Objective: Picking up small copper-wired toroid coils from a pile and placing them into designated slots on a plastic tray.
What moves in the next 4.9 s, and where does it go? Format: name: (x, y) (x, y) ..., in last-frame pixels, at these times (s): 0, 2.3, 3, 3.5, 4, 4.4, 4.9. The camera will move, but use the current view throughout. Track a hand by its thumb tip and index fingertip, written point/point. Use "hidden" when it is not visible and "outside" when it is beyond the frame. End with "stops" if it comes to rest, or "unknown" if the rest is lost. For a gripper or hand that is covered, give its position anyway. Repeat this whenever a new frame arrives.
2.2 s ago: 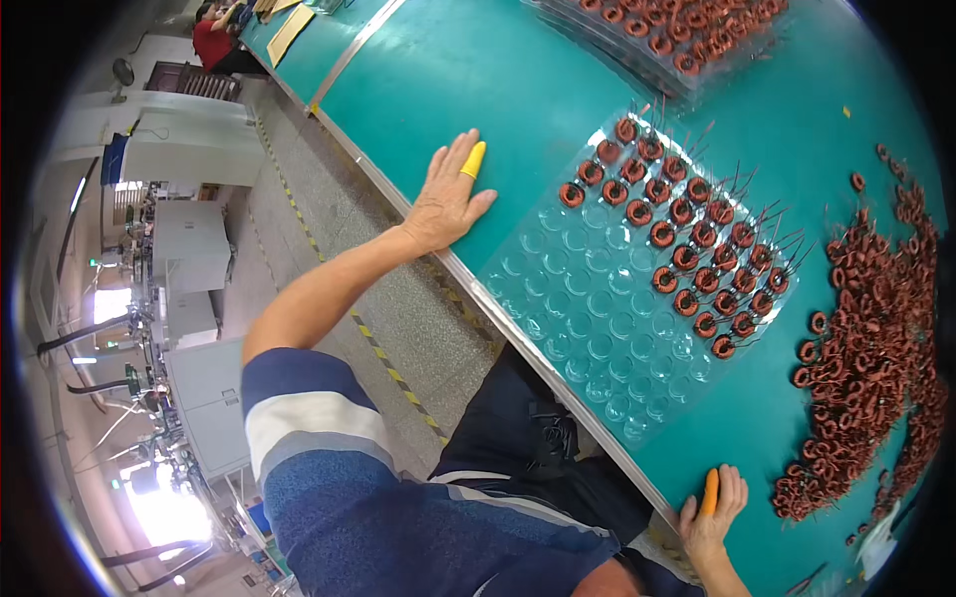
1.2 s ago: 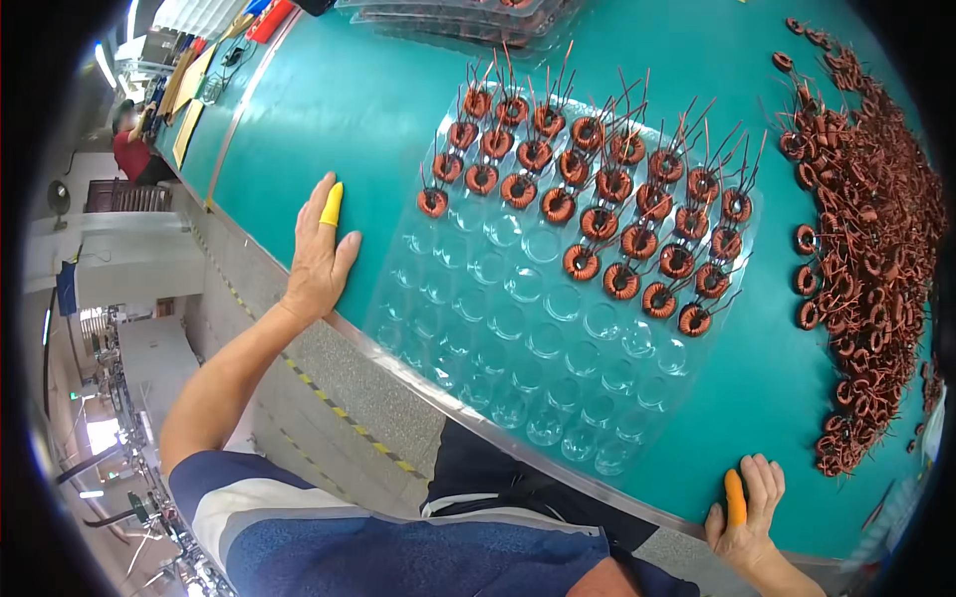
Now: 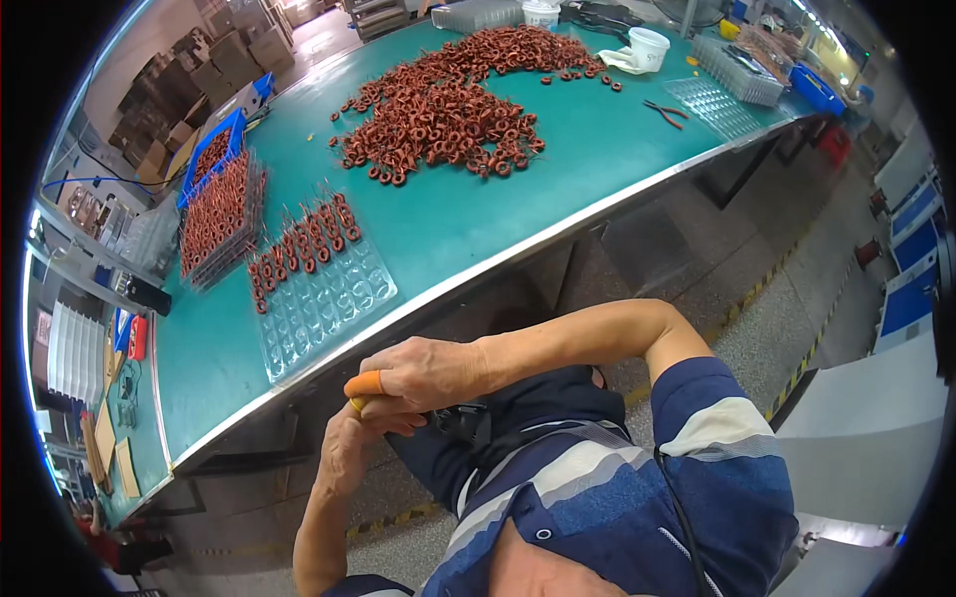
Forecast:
copper toroid coil: hidden (420, 225) (397, 324) (415, 317) (401, 309) (388, 307) (384, 311)
left hand: (346, 417)/(400, 393) (395, 282)/(381, 264) (383, 293)/(400, 294) (399, 312)/(420, 307) (408, 304)/(407, 291) (383, 301)/(396, 297) (396, 309)/(392, 292)
right hand: (375, 415)/(367, 396) (428, 223)/(422, 203) (416, 344)/(388, 307) (417, 303)/(417, 287) (416, 280)/(421, 274) (409, 289)/(418, 288) (413, 258)/(405, 274)

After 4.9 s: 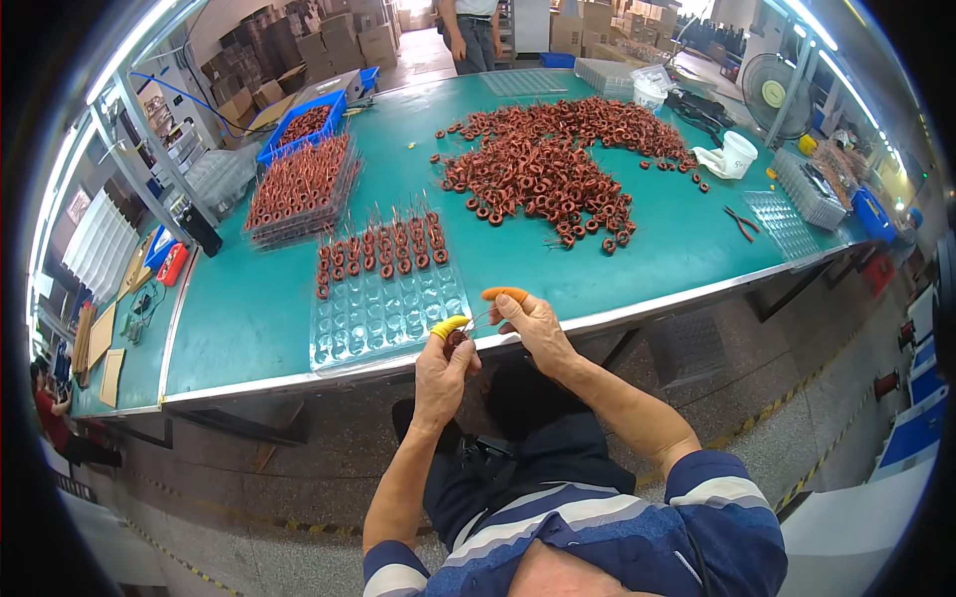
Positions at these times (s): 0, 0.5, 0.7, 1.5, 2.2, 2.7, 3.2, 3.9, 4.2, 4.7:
copper toroid coil: (456, 337) (465, 339) (459, 340) (474, 373) (481, 360) (490, 363) (485, 369) (473, 357) (468, 361) (478, 351)
left hand: (469, 339)/(469, 321) (474, 340)/(474, 326) (469, 342)/(466, 327) (459, 357)/(479, 370) (488, 357)/(498, 349) (487, 359)/(504, 357) (482, 364)/(497, 367) (478, 367)/(475, 347) (482, 374)/(469, 355) (474, 353)/(485, 336)
right hand: (501, 297)/(484, 309) (491, 320)/(478, 331) (500, 315)/(485, 325) (489, 342)/(485, 345) (516, 339)/(509, 330) (513, 349)/(508, 339) (509, 354)/(511, 343) (493, 340)/(488, 352) (491, 344)/(491, 354) (501, 330)/(489, 322)

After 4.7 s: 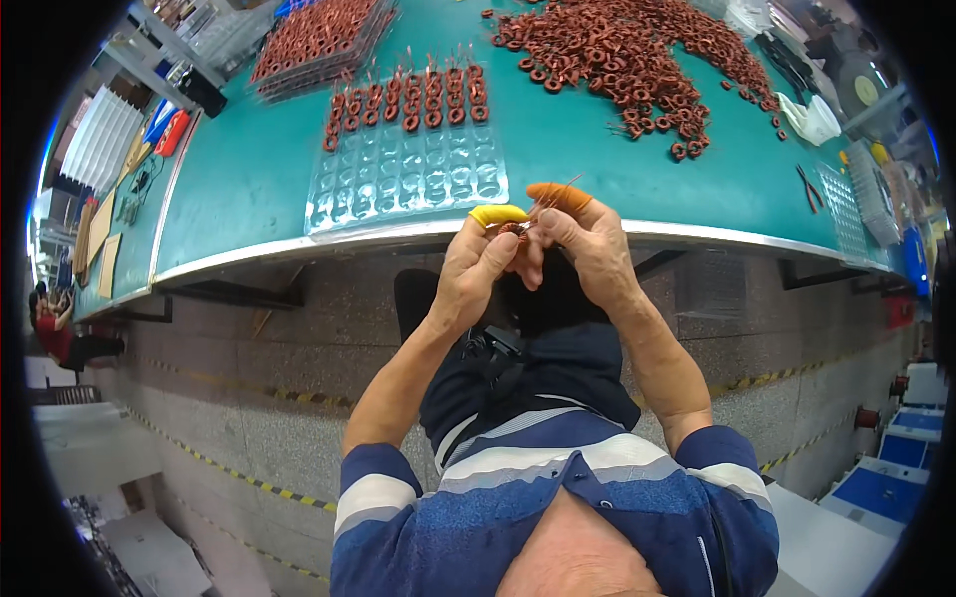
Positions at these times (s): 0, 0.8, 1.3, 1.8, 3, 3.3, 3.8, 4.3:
copper toroid coil: (511, 231) (498, 236) (489, 238) (497, 240) (536, 221) (511, 231) (547, 211) (541, 229)
left hand: (508, 234)/(524, 214) (502, 233)/(519, 228) (489, 230)/(507, 228) (489, 234)/(512, 235) (449, 236)/(485, 219) (457, 223)/(513, 216) (356, 275)/(474, 220) (365, 279)/(477, 224)
right hand: (546, 211)/(530, 198) (527, 213)/(521, 207) (543, 200)/(534, 208) (521, 239)/(528, 224) (575, 201)/(575, 199) (549, 207)/(547, 207) (590, 190)/(586, 190) (582, 206)/(579, 205)

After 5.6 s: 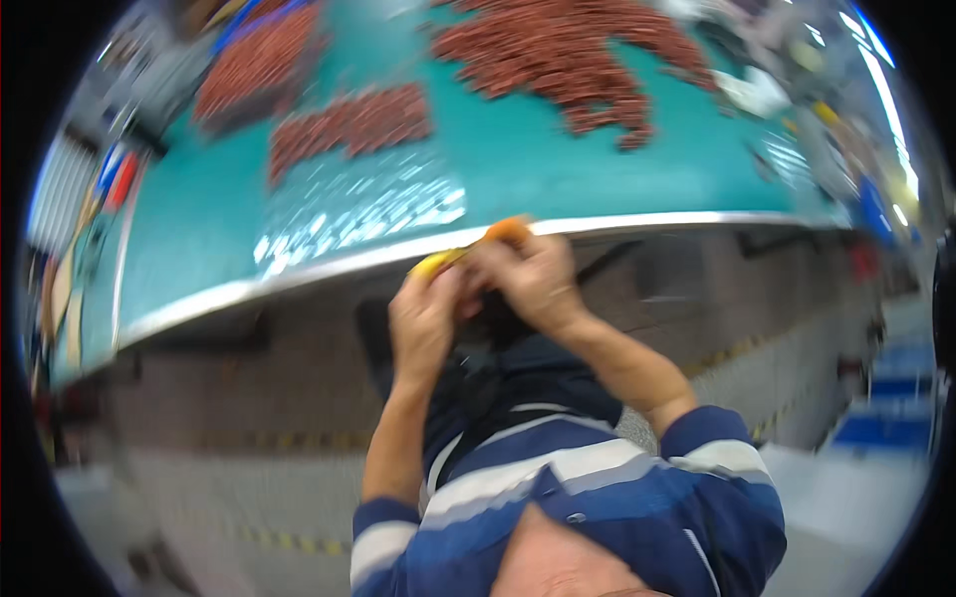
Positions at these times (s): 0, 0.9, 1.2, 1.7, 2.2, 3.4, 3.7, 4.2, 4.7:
copper toroid coil: (460, 272) (463, 307) (445, 298) (404, 227) (290, 156) (285, 175) stops
copper toroid coil: hidden hidden hidden hidden hidden (560, 117) (549, 131) (524, 142) (517, 145)
left hand: (451, 266)/(462, 258) (458, 303)/(470, 301) (448, 295)/(461, 289) (350, 248)/(344, 234) (287, 237)/(271, 231) (272, 241)/(265, 236) (309, 223)/(290, 207) (340, 257)/(334, 236) (344, 278)/(343, 263)
right hand: (481, 246)/(478, 249) (482, 262)/(471, 270) (498, 251)/(499, 226) (433, 203)/(429, 188) (292, 131)/(295, 126) (564, 122)/(563, 111) (594, 102)/(584, 93) (535, 141)/(537, 119) (570, 85)/(563, 74)

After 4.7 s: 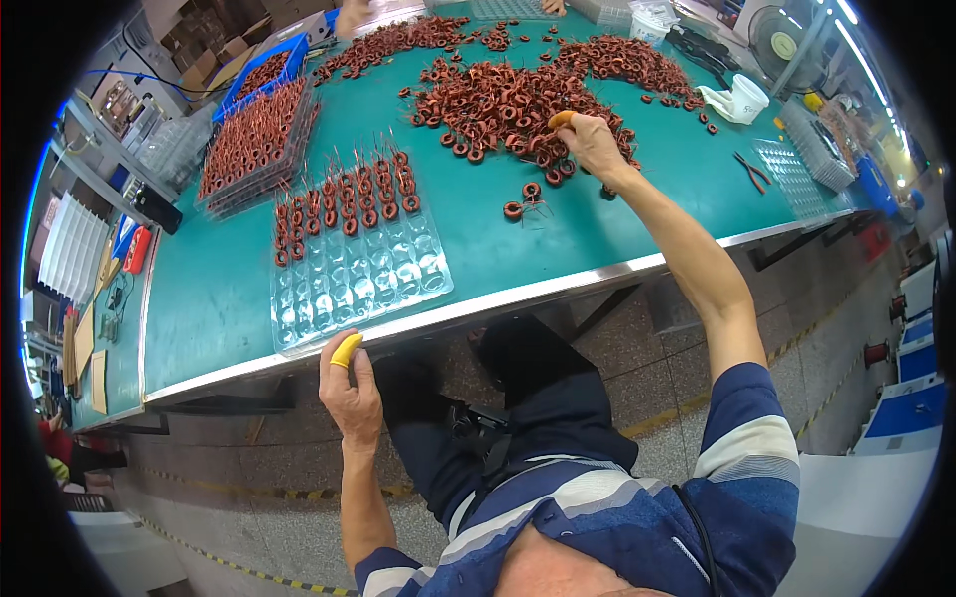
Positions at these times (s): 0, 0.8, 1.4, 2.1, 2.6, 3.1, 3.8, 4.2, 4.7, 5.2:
copper toroid coil: (557, 137) (503, 249) (479, 277) (440, 283) (446, 291) (438, 287) (458, 325) (465, 339) (463, 312) (468, 335)
left hand: (359, 350)/(357, 336) (477, 256)/(499, 243) (490, 283)/(490, 263) (450, 274)/(458, 271) (463, 291)/(461, 272) (457, 288)/(455, 271) (470, 322)/(472, 306) (471, 335)/(481, 320) (472, 315)/(463, 284) (482, 362)/(469, 328)
right hand: (563, 136)/(555, 126) (521, 203)/(508, 173) (499, 243)/(495, 243) (489, 248)/(481, 251) (487, 260)/(482, 251) (485, 273)/(475, 278) (488, 287)/(483, 294) (495, 314)/(490, 305) (486, 287)/(483, 301) (483, 312)/(489, 325)

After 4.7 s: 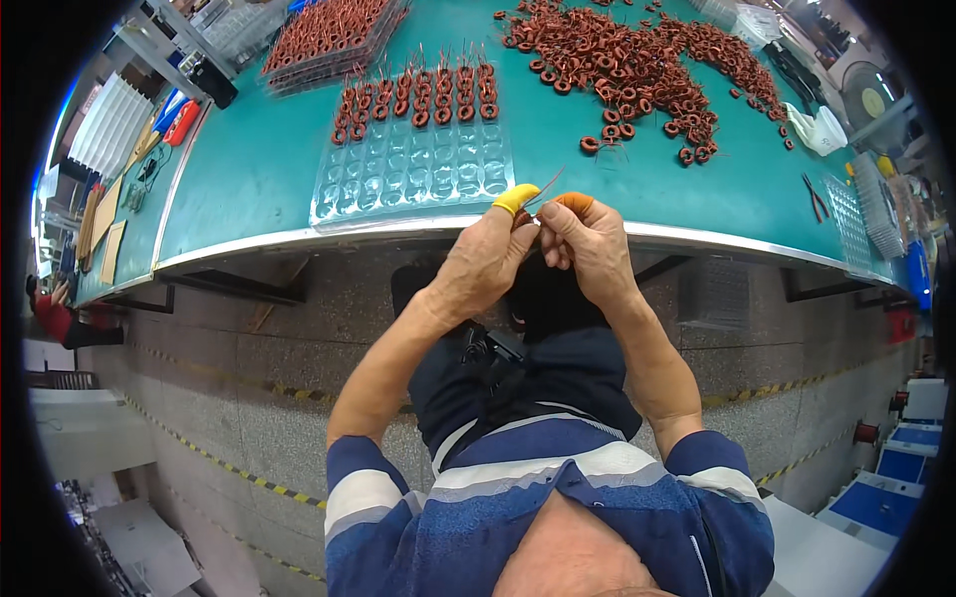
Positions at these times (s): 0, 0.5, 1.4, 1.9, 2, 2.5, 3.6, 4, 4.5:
copper toroid coil: (523, 219) (521, 245) (498, 230) (488, 223) (492, 219) (384, 111) (384, 122) stops
copper toroid coil: (609, 133) (609, 133) (609, 133) (609, 133) (609, 133) (609, 133) (615, 118) (625, 117) (540, 161)
left hand: (530, 225)/(528, 194) (527, 276)/(522, 239) (498, 228)/(511, 208) (487, 218)/(501, 216) (487, 215)/(497, 211) (342, 168)/(322, 156) (329, 175)/(325, 163) (485, 149)/(484, 125) (558, 169)/(545, 148)
right hand: (552, 201)/(543, 216) (542, 225)/(543, 241) (526, 213)/(531, 192) (515, 206)/(529, 173) (502, 205)/(514, 163) (391, 86)/(389, 79) (596, 145)/(601, 136) (665, 70)/(656, 67) (584, 118)/(552, 130)

